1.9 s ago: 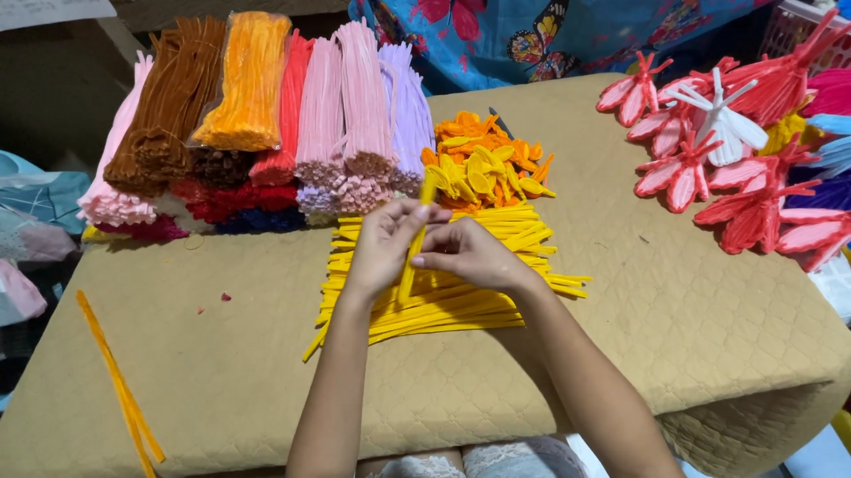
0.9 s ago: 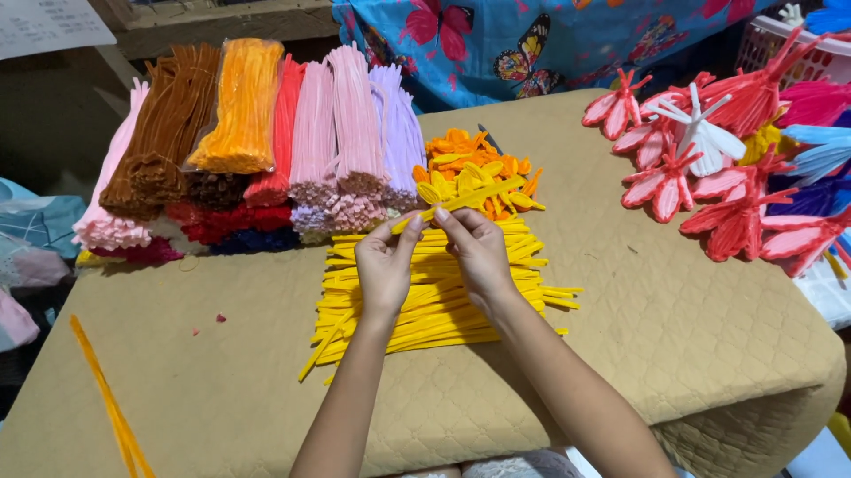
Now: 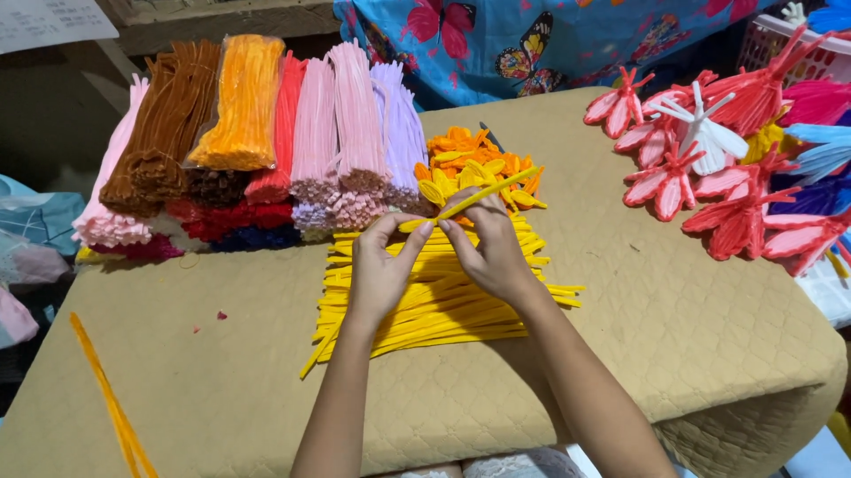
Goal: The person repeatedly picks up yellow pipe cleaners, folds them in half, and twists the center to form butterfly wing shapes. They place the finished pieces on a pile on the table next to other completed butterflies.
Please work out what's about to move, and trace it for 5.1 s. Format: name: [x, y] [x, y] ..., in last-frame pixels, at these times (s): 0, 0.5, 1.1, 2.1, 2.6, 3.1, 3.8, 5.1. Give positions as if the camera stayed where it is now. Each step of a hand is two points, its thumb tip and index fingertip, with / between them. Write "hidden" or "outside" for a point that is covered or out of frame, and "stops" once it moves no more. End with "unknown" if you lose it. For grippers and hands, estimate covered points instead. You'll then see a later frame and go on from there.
yellow pipe cleaner piece: [445, 215] [433, 216] [439, 228] [443, 213] [435, 228] [443, 235] [434, 238] [428, 224]
left hand: [430, 223]/[429, 221] [411, 221]/[416, 221] [427, 231]/[430, 226] [441, 225]/[439, 225] [438, 232]/[433, 220] [448, 248]/[446, 245] [432, 225]/[429, 239] [431, 236]/[427, 237]
right hand: [449, 218]/[440, 221] [449, 226]/[430, 228] [439, 225]/[444, 237] [443, 218]/[442, 217] [448, 244]/[452, 245] [453, 230]/[452, 235] [445, 241]/[442, 233] [498, 184]/[511, 169]

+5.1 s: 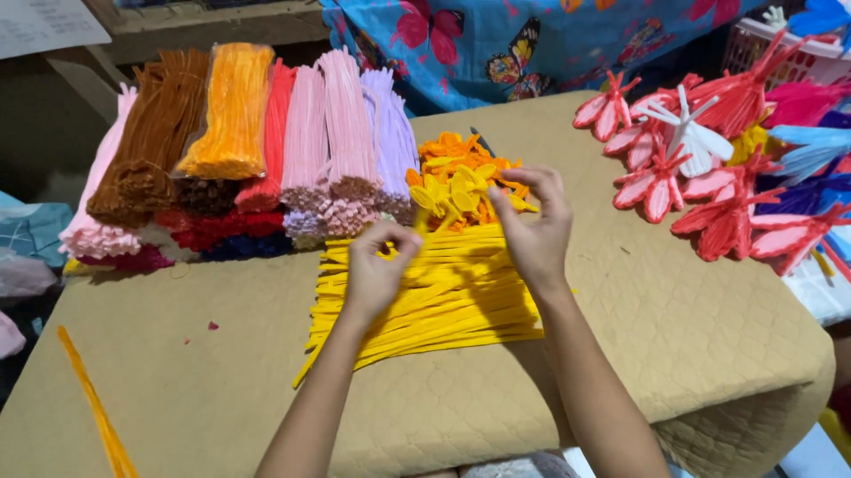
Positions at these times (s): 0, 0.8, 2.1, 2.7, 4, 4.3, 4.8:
yellow pipe cleaner piece: [420, 228] [435, 236] [426, 250] [430, 250] [443, 249] [432, 242] [428, 243]
left hand: [423, 240]/[419, 242] [432, 252]/[430, 260] [425, 254]/[420, 261] [430, 256]/[425, 265] [439, 262]/[438, 269] [431, 263]/[435, 265] [431, 264]/[439, 262]
right hand: [489, 188]/[501, 172] [447, 209]/[450, 198] [438, 252]/[460, 248] [441, 253]/[465, 250] [461, 210]/[454, 217] [428, 244]/[429, 234] [432, 247]/[436, 259]

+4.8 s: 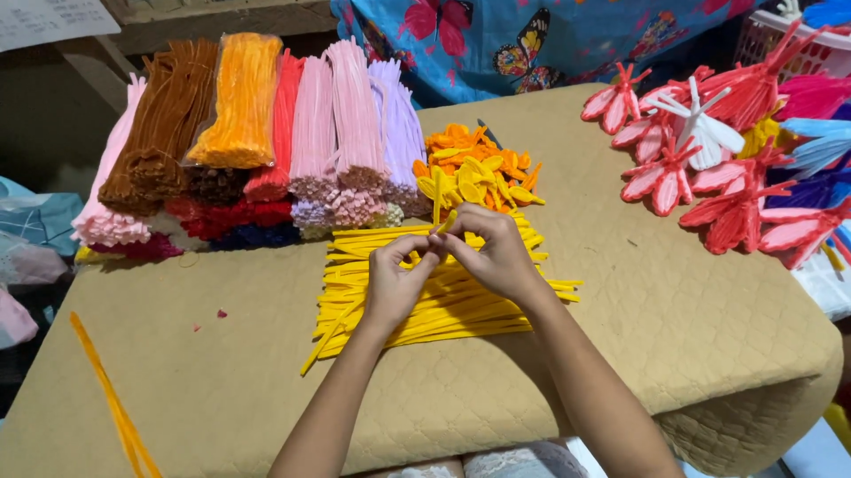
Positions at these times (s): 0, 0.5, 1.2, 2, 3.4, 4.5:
yellow pipe cleaner piece: [436, 234] [437, 234] [434, 240] [439, 237] [427, 237] [447, 248]
left hand: [439, 255]/[447, 252] [443, 247]/[438, 262] [441, 260]/[423, 275] [437, 249]/[429, 264] [430, 253]/[423, 269] [436, 272]/[429, 280]
right hand: [441, 237]/[445, 249] [441, 227]/[445, 232] [438, 233]/[436, 233] [446, 218]/[444, 229] [479, 202]/[477, 199] [452, 245]/[447, 236]

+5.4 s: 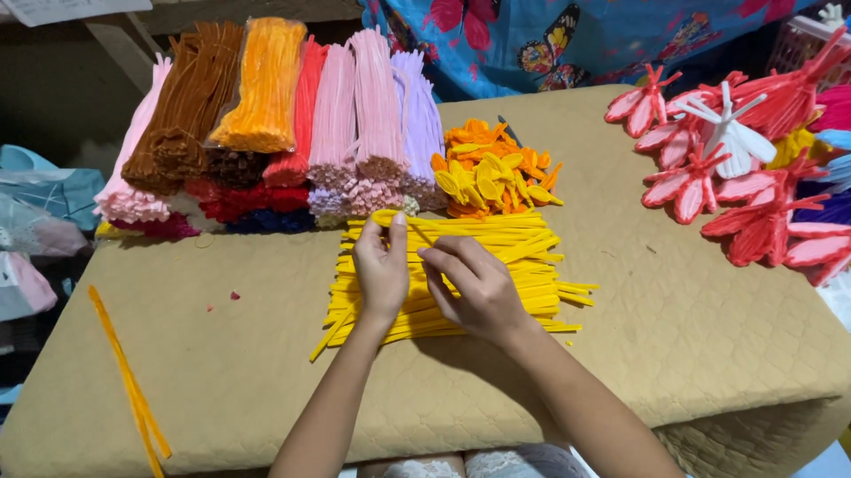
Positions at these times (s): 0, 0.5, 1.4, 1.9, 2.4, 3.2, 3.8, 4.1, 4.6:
yellow pipe cleaner piece: [402, 222] [432, 233] [447, 239] [455, 225] [429, 260] [454, 247] [446, 235] [440, 230] [437, 224]
left hand: [395, 221]/[405, 235] [429, 228]/[430, 247] [443, 230]/[440, 247] [446, 232]/[456, 221] [434, 233]/[434, 235] [440, 250]/[439, 252] [445, 239]/[438, 256] [441, 235]/[435, 254] [442, 231]/[439, 248]
right hand: [430, 260]/[420, 255] [448, 239]/[442, 236] [452, 235]/[459, 249] [467, 220]/[460, 227] [441, 260]/[443, 268] [470, 235]/[466, 238] [474, 233]/[470, 227] [452, 249]/[450, 235] [450, 241]/[450, 239]

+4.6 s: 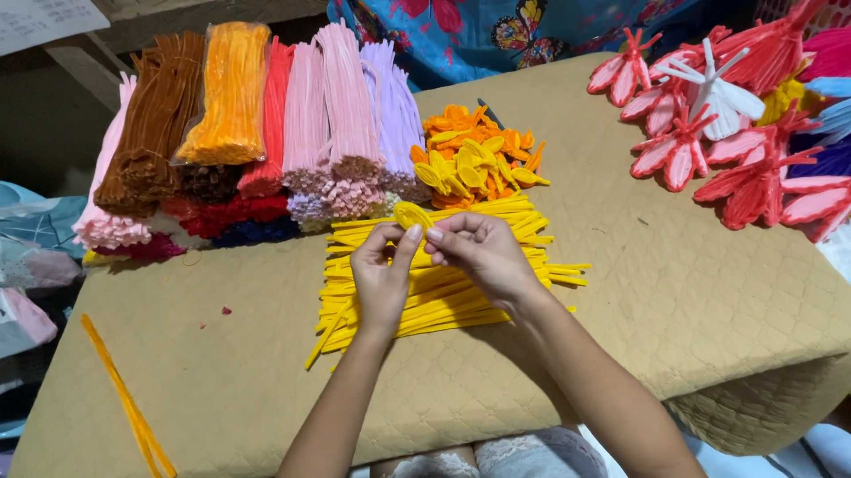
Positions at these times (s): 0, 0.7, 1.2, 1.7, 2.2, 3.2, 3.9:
yellow pipe cleaner piece: [415, 219] [391, 234] [397, 236] [393, 234] [395, 230] [404, 234] [389, 230]
left hand: [419, 225]/[419, 243] [403, 226]/[407, 237] [417, 228]/[420, 245] [410, 226]/[413, 244] [411, 224]/[414, 241] [420, 230]/[414, 250] [402, 226]/[404, 235]
right hand: [430, 234]/[431, 232] [416, 244]/[413, 226] [427, 235]/[427, 242] [419, 251]/[415, 228] [424, 243]/[426, 221] [431, 234]/[431, 248] [421, 245]/[427, 236]

